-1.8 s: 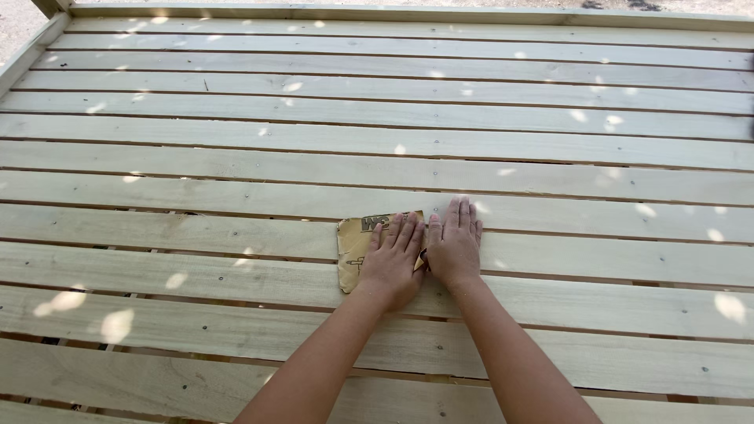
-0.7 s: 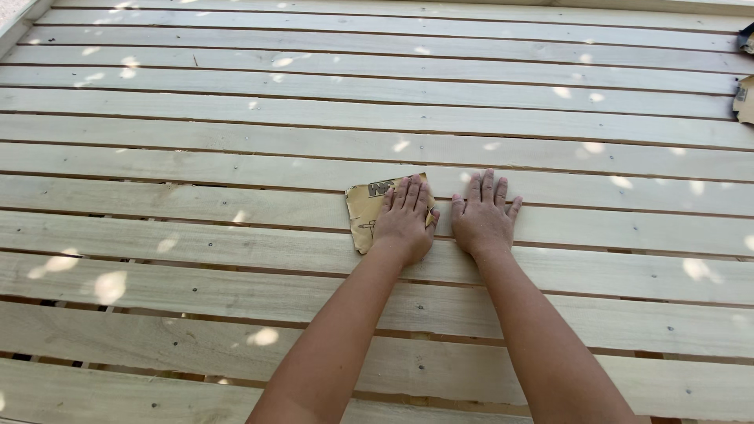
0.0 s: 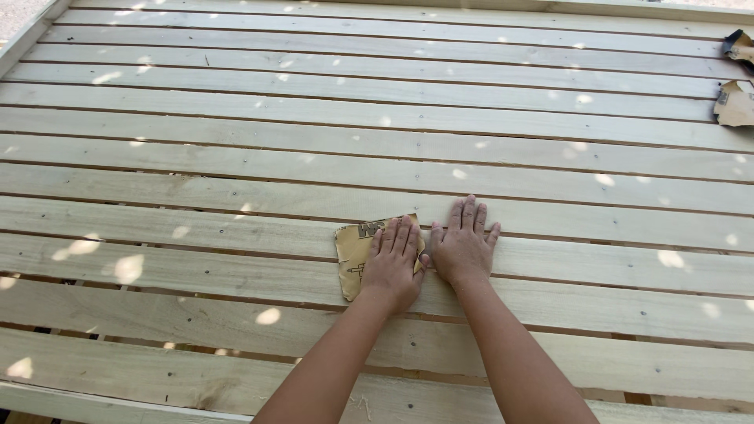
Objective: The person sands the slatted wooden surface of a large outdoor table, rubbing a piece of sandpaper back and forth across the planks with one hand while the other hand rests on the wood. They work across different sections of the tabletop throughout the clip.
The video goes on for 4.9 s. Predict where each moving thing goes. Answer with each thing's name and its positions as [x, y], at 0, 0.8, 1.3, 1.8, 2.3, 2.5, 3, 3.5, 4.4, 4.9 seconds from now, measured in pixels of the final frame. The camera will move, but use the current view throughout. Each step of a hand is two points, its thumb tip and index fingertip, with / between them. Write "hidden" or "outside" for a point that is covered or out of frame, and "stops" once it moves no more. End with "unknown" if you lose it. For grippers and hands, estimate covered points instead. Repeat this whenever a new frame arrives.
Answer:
tan sheet of sandpaper with black print: [378, 257] [385, 240] [392, 250] [383, 265] [387, 259] [402, 225] [393, 240] [379, 259] [381, 251] [384, 223]
left hand: [427, 256]/[413, 220] [430, 239]/[426, 209] [437, 257]/[431, 223] [437, 266]/[424, 227] [436, 268]/[429, 232] [451, 223]/[435, 190] [441, 236]/[423, 203] [427, 252]/[409, 218] [429, 245]/[410, 212] [429, 213]/[410, 185]
right hand: [436, 224]/[463, 198] [441, 225]/[461, 201] [451, 242]/[467, 217] [452, 238]/[467, 212] [454, 239]/[469, 213] [455, 239]/[470, 214] [449, 238]/[464, 212] stops

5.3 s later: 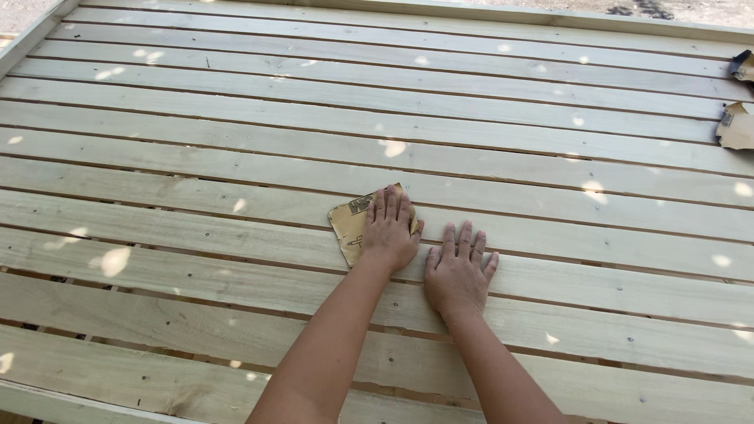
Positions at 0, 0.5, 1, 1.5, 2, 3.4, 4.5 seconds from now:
tan sheet of sandpaper with black print: [373, 227] [357, 266] [356, 273] [358, 273] [370, 241] [356, 284] [362, 271]
left hand: [420, 222]/[402, 192] [404, 263]/[389, 226] [404, 270]/[393, 235] [406, 270]/[394, 234] [418, 237]/[403, 205] [402, 284]/[392, 248] [410, 271]/[398, 235]

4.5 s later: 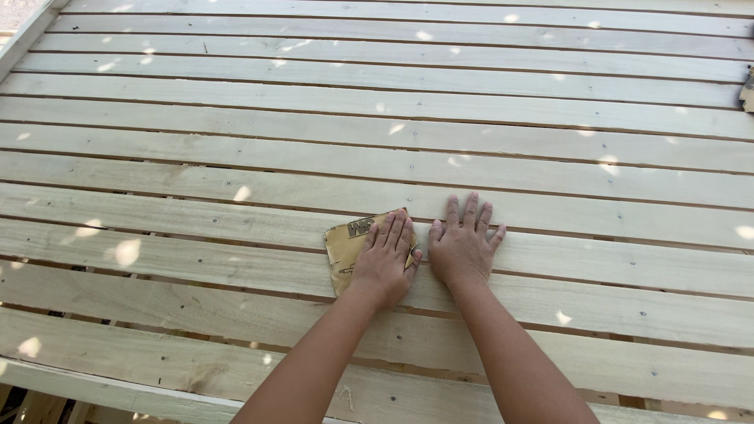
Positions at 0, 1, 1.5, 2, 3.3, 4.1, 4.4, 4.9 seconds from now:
tan sheet of sandpaper with black print: [370, 253] [373, 198] [368, 215] [358, 257] [360, 232] [372, 191] [363, 252] [372, 213]
left hand: [418, 252]/[406, 216] [419, 193]/[403, 164] [414, 205]/[400, 177] [403, 247]/[390, 214] [404, 231]/[393, 198] [416, 184]/[401, 156] [414, 254]/[402, 215] [417, 210]/[405, 178]

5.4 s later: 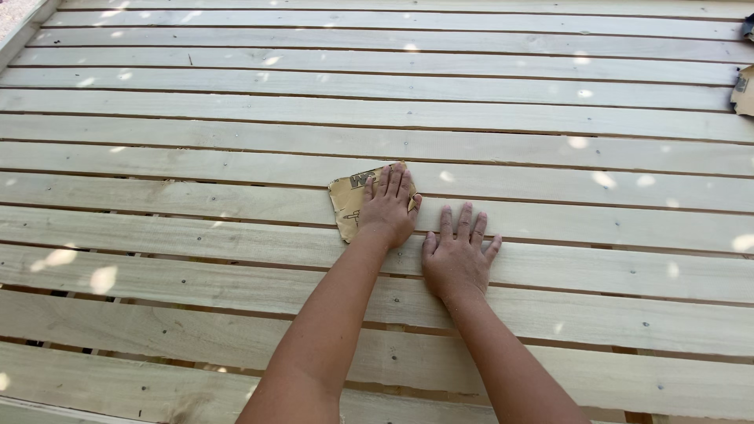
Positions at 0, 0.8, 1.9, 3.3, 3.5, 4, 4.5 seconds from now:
tan sheet of sandpaper with black print: [372, 204] [357, 245] [370, 197] [371, 207] [354, 270] [367, 219] [366, 195]
left hand: [420, 197]/[407, 168] [404, 241]/[392, 209] [414, 189]/[401, 162] [418, 200]/[402, 171] [403, 268]/[392, 231] [412, 212]/[402, 184] [411, 189]/[399, 163]
right hand: [433, 235]/[450, 208] [439, 231]/[456, 203] [418, 232]/[449, 204] stops

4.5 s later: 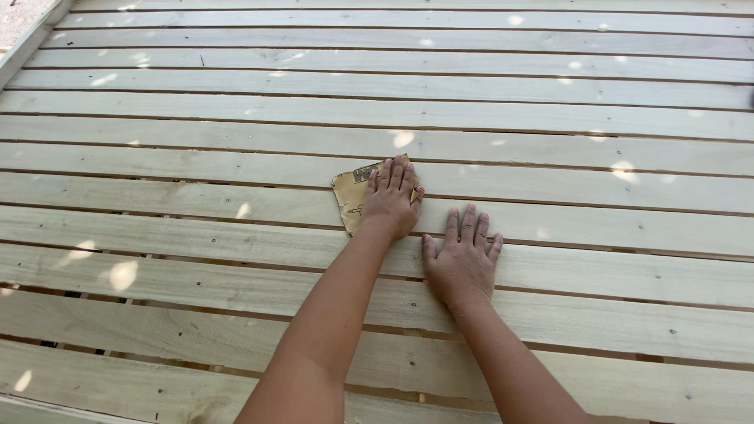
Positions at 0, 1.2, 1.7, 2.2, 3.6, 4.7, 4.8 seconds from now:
tan sheet of sandpaper with black print: [376, 196] [367, 224] [358, 266] [359, 241] [356, 258] [360, 248] [366, 235]
left hand: [422, 190]/[409, 163] [413, 218]/[399, 187] [407, 263]/[396, 227] [407, 236]/[392, 204] [404, 259]/[391, 222] [411, 240]/[399, 206] [409, 235]/[395, 203]

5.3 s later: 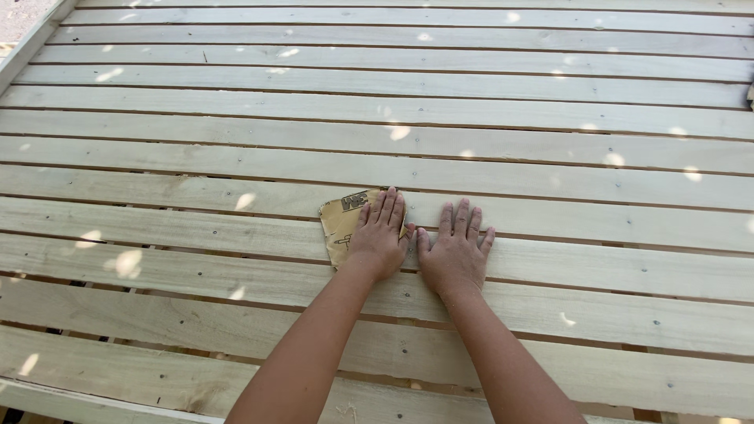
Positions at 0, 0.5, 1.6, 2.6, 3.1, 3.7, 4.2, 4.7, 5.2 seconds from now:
tan sheet of sandpaper with black print: [364, 231] [372, 196] [345, 230] [342, 246] [348, 242] [359, 201] [361, 208] [365, 196] [365, 211]
left hand: [410, 228]/[397, 196] [418, 189]/[403, 159] [389, 223]/[381, 193] [392, 239]/[380, 205] [397, 228]/[385, 196] [402, 202]/[386, 172] [406, 205]/[391, 174] [411, 186]/[397, 157] [412, 203]/[399, 174]

